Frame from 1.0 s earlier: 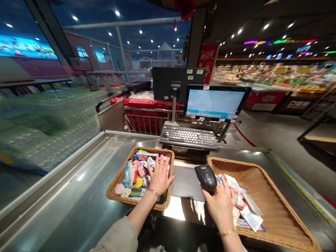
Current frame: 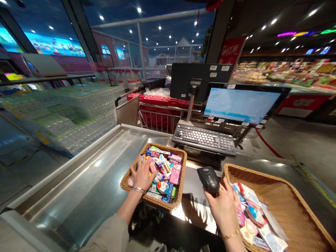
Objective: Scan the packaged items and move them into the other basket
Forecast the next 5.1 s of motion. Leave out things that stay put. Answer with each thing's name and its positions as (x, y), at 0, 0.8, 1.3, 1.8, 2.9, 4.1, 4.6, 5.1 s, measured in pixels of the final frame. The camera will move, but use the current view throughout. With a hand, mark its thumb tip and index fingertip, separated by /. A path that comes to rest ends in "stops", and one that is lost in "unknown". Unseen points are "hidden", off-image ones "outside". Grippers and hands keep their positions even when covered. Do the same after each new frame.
black barcode scanner: (208, 180) (209, 179) (208, 180) (209, 181) (214, 184) (217, 183) (216, 185) (216, 188)
light blue candy tube: (141, 168) (141, 168) (141, 168) (142, 164) (156, 165) (169, 162) (180, 160) (192, 162)
left hand: (155, 171)/(150, 158) (143, 162)/(141, 157) (142, 161)/(140, 159) (143, 164)/(142, 161) (152, 165)/(152, 160) (161, 163)/(164, 160) (170, 162)/(173, 159) (177, 161)/(182, 159)
right hand: (207, 188)/(210, 185) (208, 188)/(211, 185) (207, 188)/(210, 185) (208, 190)/(211, 187) (213, 194)/(216, 188) (215, 193)/(218, 188) (216, 196)/(217, 188) (218, 199)/(217, 191)

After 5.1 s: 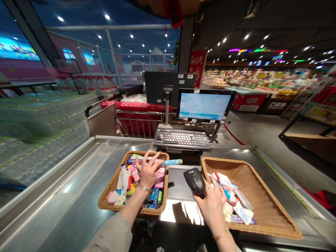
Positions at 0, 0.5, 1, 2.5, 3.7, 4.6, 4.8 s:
black barcode scanner: (195, 181) (196, 182) (196, 182) (248, 197) (214, 181) (186, 178) (183, 178)
light blue candy tube: (172, 162) (175, 162) (177, 162) (210, 168) hidden (225, 213) (225, 213)
left hand: (158, 165)/(163, 162) (161, 166)/(166, 162) (164, 164)/(168, 162) (200, 166)/(204, 165) (181, 175)/(180, 163) (147, 180)/(145, 167) (137, 182)/(136, 169)
right hand: (197, 192)/(196, 184) (198, 193)/(197, 188) (199, 194)/(197, 189) (247, 207)/(251, 201) (214, 189)/(217, 181) (188, 187)/(188, 178) (185, 187)/(185, 180)

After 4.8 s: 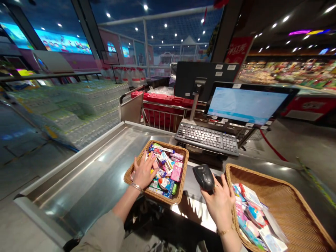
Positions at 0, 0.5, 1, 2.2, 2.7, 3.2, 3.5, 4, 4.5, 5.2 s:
black barcode scanner: (204, 178) (201, 176) (202, 177) (211, 182) (211, 182) (215, 186) (219, 187) (226, 190) (227, 189) (229, 187)
small white and yellow packet: hidden hidden hidden (161, 157) (159, 158) (171, 155) (181, 156) (198, 162) (208, 166) (214, 165)
left hand: (157, 168)/(157, 157) (138, 174)/(142, 166) (138, 179)/(136, 173) (159, 153)/(158, 156) (161, 160)/(157, 157) (169, 157)/(169, 152) (179, 160)/(178, 153) (196, 165)/(196, 158) (205, 169)/(206, 161) (210, 166)/(212, 160)
right hand: (205, 188)/(206, 180) (201, 186)/(203, 178) (202, 186)/(204, 180) (211, 192)/(213, 186) (211, 192)/(214, 184) (216, 196)/(218, 189) (222, 199)/(221, 192) (231, 203)/(230, 194) (233, 204)/(231, 195) (233, 201)/(231, 192)

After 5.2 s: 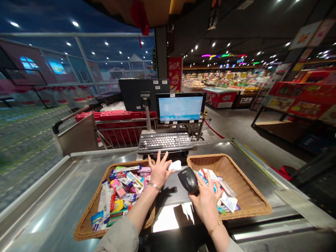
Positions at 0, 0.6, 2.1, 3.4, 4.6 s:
black barcode scanner: (188, 180) (196, 179) (222, 179) (161, 172) (158, 169)
small white and yellow packet: (175, 166) (182, 164) hidden hidden hidden
left hand: (172, 168)/(172, 162) (180, 167)/(179, 160) (193, 171)/(195, 162) (126, 182)/(125, 174) (127, 173)/(126, 172)
right hand: (194, 191)/(191, 183) (199, 189)/(198, 181) (222, 187)/(224, 182) (163, 180)/(164, 176) (161, 176)/(161, 173)

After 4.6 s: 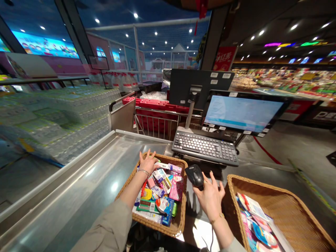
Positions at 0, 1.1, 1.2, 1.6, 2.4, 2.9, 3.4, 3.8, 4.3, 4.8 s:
black barcode scanner: (195, 176) (199, 184) (199, 185) (201, 188) (206, 194) (208, 194) (215, 194) (231, 200) (262, 216) (297, 237)
slim white pack with dark blue end: (164, 166) (168, 170) (171, 169) (179, 169) (193, 172) (197, 172) (200, 172) (212, 174) (231, 181) (253, 204)
left hand: (159, 165)/(158, 163) (162, 171)/(161, 168) (164, 170)/(163, 168) (172, 171)/(173, 168) (185, 175)/(187, 170) (189, 175)/(190, 169) (192, 174)/(194, 168) (202, 175)/(204, 170) (221, 180)/(223, 176) (241, 192)/(243, 191)
right hand: (197, 185)/(197, 182) (202, 196)/(201, 190) (202, 197)/(201, 191) (206, 201)/(204, 194) (211, 207)/(208, 200) (214, 207)/(211, 198) (220, 207)/(218, 201) (235, 215)/(235, 206) (266, 230)/(267, 222) outside/(303, 246)

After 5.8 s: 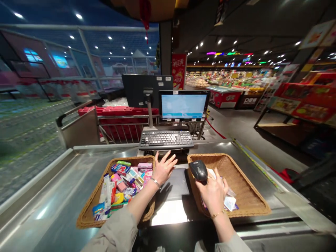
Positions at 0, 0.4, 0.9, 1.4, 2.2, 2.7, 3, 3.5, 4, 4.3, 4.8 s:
black barcode scanner: (198, 171) (183, 169) (173, 169) (166, 167) (163, 165) (164, 166) (165, 167) (167, 168) (169, 172) (169, 173) (169, 175)
blue and red candy packet: (120, 169) (120, 169) (120, 169) (120, 169) (120, 169) (122, 168) (124, 167) (131, 164) (141, 163) (146, 164) (153, 162)
left hand: (175, 167)/(179, 161) (159, 171)/(162, 163) (140, 174)/(143, 166) (119, 174)/(121, 166) (117, 171)/(124, 169) (118, 170)/(124, 166) (120, 169)/(126, 165) (128, 168)/(133, 163) (137, 167)/(143, 161) (141, 167)/(147, 161) (148, 166)/(152, 161)
right hand: (200, 179)/(202, 172) (186, 177)/(187, 171) (175, 177)/(175, 172) (167, 174)/(169, 169) (164, 172)/(166, 170) (165, 172)/(167, 168) (166, 174)/(168, 168) (169, 176)/(170, 171) (171, 180)/(171, 176) (172, 182)/(171, 177) (173, 184)/(171, 180)

